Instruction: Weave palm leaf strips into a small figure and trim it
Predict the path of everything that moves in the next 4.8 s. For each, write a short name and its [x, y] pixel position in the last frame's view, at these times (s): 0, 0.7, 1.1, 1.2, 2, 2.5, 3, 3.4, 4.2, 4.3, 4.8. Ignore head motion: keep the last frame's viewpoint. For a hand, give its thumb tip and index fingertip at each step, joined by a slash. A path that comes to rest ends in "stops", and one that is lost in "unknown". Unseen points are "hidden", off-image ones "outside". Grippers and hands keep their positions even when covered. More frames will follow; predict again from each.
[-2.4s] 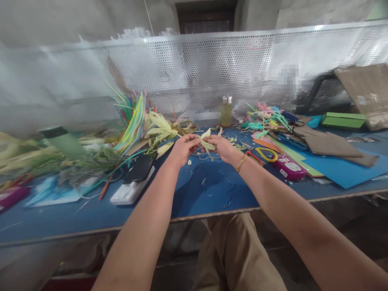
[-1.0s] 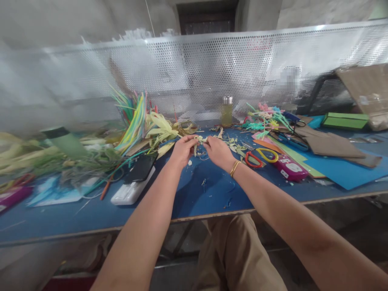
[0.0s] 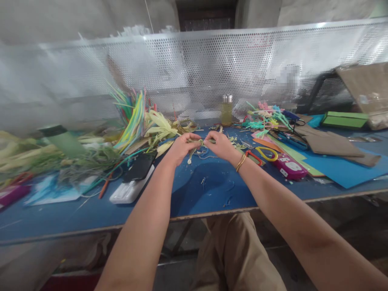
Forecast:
left hand: [202, 143]/[201, 139] [202, 139]/[196, 137] [196, 137]/[190, 137] [196, 137]/[189, 136] [202, 143]/[198, 142] [202, 142]/[197, 139] [203, 143]/[198, 141] [203, 141]/[199, 141] [204, 142]/[201, 142] [204, 143]/[201, 142] [205, 144]/[204, 141]
right hand: [206, 142]/[208, 144] [207, 137]/[205, 140] [201, 147]/[205, 140] [201, 146]/[203, 141] [204, 136]/[204, 135] [203, 137]/[202, 134] [201, 137]/[204, 139] [204, 141]/[206, 144] [206, 141]/[205, 143] [206, 142]/[205, 140] [205, 142]/[208, 141]

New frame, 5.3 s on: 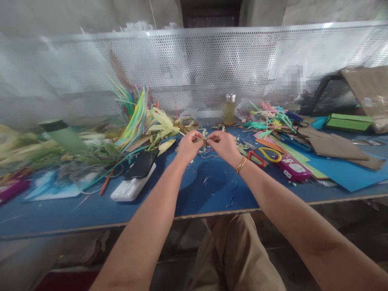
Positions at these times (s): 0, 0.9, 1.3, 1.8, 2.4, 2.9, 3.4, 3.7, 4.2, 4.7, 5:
small woven palm leaf figure: [205, 141] [206, 141] [206, 142] [209, 142] [211, 147] [209, 150] [211, 152] [205, 146] [203, 148] [200, 138] [201, 139]
left hand: [205, 142]/[203, 140] [207, 140]/[205, 139] [207, 143]/[205, 142] [209, 143]/[206, 142] [214, 141]/[213, 145] [214, 143]/[214, 148] [217, 146]/[217, 152] [209, 138]/[211, 142] [210, 144]/[205, 142] [201, 135]/[200, 133] [204, 136]/[201, 134]
right hand: [208, 141]/[208, 141] [210, 138]/[209, 138] [208, 140]/[208, 141] [211, 138]/[213, 141] [217, 131]/[219, 134] [216, 134]/[217, 137] [216, 133]/[217, 135] [212, 133]/[214, 140] [214, 137]/[213, 135] [217, 129]/[221, 131] [198, 151]/[204, 150]

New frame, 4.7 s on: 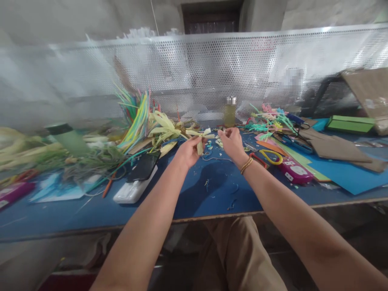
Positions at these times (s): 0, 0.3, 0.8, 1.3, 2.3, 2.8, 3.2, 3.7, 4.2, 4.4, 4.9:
small woven palm leaf figure: [201, 141] [202, 141] [203, 139] [204, 139] [203, 141] [207, 143] [209, 147] [210, 148] [213, 149] stops
left hand: [202, 137]/[201, 136] [205, 139]/[202, 137] [206, 142]/[203, 136] [207, 142]/[204, 134] [209, 141]/[203, 138] [214, 146]/[211, 142] [213, 146]/[210, 147] [216, 152]/[213, 151] [217, 147]/[214, 147] [216, 148]/[214, 149] [217, 151]/[212, 152]
right hand: [218, 131]/[222, 134] [199, 153]/[206, 152] [207, 152]/[207, 154] [208, 143]/[211, 147] [214, 137]/[215, 140] unknown

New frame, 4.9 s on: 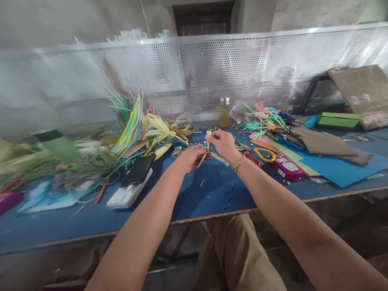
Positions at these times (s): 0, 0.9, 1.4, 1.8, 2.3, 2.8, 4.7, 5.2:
small woven palm leaf figure: [208, 153] [207, 140] [201, 144] [201, 147] [200, 147] [203, 149] stops
left hand: [211, 151]/[206, 152] [201, 145]/[197, 138] [208, 149]/[204, 143] [203, 140]/[204, 143] [201, 142]/[200, 144] [203, 146]/[201, 145] unknown
right hand: [206, 137]/[211, 143] [210, 144]/[209, 144] [207, 145]/[202, 144] [209, 143]/[207, 144] [205, 144]/[204, 145] [209, 144]/[209, 145] [203, 142]/[209, 146] [204, 141]/[209, 145]

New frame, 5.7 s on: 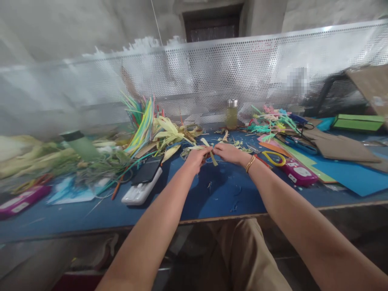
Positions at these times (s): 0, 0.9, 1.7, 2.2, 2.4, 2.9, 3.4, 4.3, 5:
left hand: [214, 148]/[209, 151] [215, 154]/[209, 154] [218, 153]/[216, 156] [219, 154]/[215, 161] [220, 154]/[216, 160] [215, 147]/[212, 148] [216, 151]/[213, 152] [221, 153]/[214, 150] [219, 152]/[214, 155]
right hand: [212, 151]/[216, 157] [215, 152]/[217, 156] [213, 142]/[216, 143] [213, 142]/[217, 143] [213, 141]/[216, 143] [214, 145]/[217, 153] [217, 147]/[219, 154] [215, 142]/[218, 147] [215, 139]/[217, 143]

